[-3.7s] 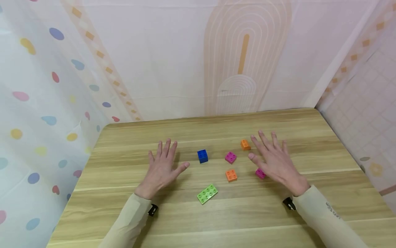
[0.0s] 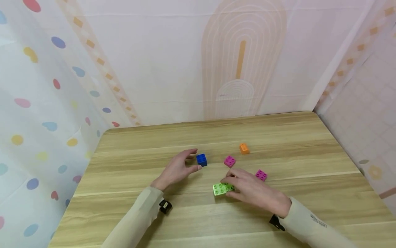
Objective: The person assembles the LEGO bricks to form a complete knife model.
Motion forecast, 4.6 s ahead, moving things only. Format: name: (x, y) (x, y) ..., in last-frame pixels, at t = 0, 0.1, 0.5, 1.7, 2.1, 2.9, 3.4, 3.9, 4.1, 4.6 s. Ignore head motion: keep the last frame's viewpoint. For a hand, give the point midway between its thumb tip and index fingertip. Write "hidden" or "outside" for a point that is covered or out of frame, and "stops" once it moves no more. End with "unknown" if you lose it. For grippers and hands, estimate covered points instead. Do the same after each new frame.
blue square brick: (202, 160) (202, 160) (202, 160) (208, 177) (210, 180) (210, 183) stops
long lime green brick: (223, 188) (224, 187) (226, 185) (229, 170) (227, 170) (213, 174) (209, 176) stops
left hand: (191, 157) (191, 157) (193, 159) (199, 177) (201, 180) (197, 179) stops
right hand: (214, 189) (216, 187) (217, 185) (220, 170) (218, 170) (205, 175) (201, 177) stops

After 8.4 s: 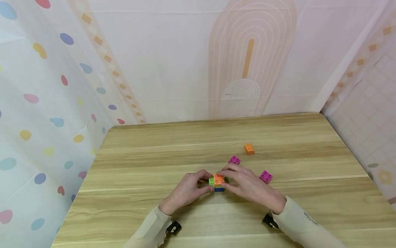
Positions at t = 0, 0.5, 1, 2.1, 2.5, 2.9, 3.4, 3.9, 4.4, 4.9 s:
right hand: (209, 179) (209, 181) (209, 181) (218, 172) (233, 168) (246, 170) (253, 174) (253, 176) (252, 176) (249, 173)

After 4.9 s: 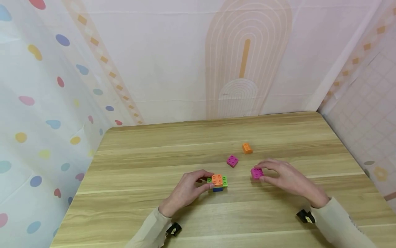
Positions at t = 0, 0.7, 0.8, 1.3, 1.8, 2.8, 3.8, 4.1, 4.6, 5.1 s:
magenta square brick: (257, 174) (246, 173) (244, 173) (234, 176) (226, 177) (217, 178) stops
right hand: (247, 172) (236, 172) (235, 172) (224, 175) (215, 177) (207, 180) (207, 179) (206, 179) (208, 177) (214, 174)

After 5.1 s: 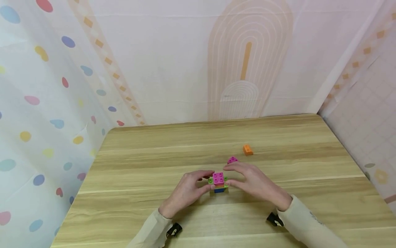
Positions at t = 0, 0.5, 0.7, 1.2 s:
right hand: (215, 174) (224, 164) (224, 163) (222, 162)

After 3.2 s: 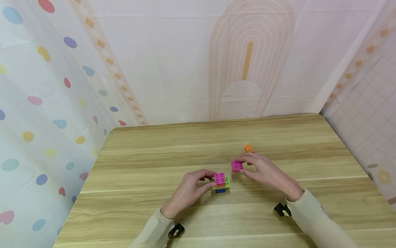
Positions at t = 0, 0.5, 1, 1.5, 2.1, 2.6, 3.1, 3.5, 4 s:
magenta square brick: (237, 166) (234, 168) (229, 171) (225, 173) (221, 175) stops
right hand: (228, 165) (225, 168) (220, 172) (215, 174) (212, 176) stops

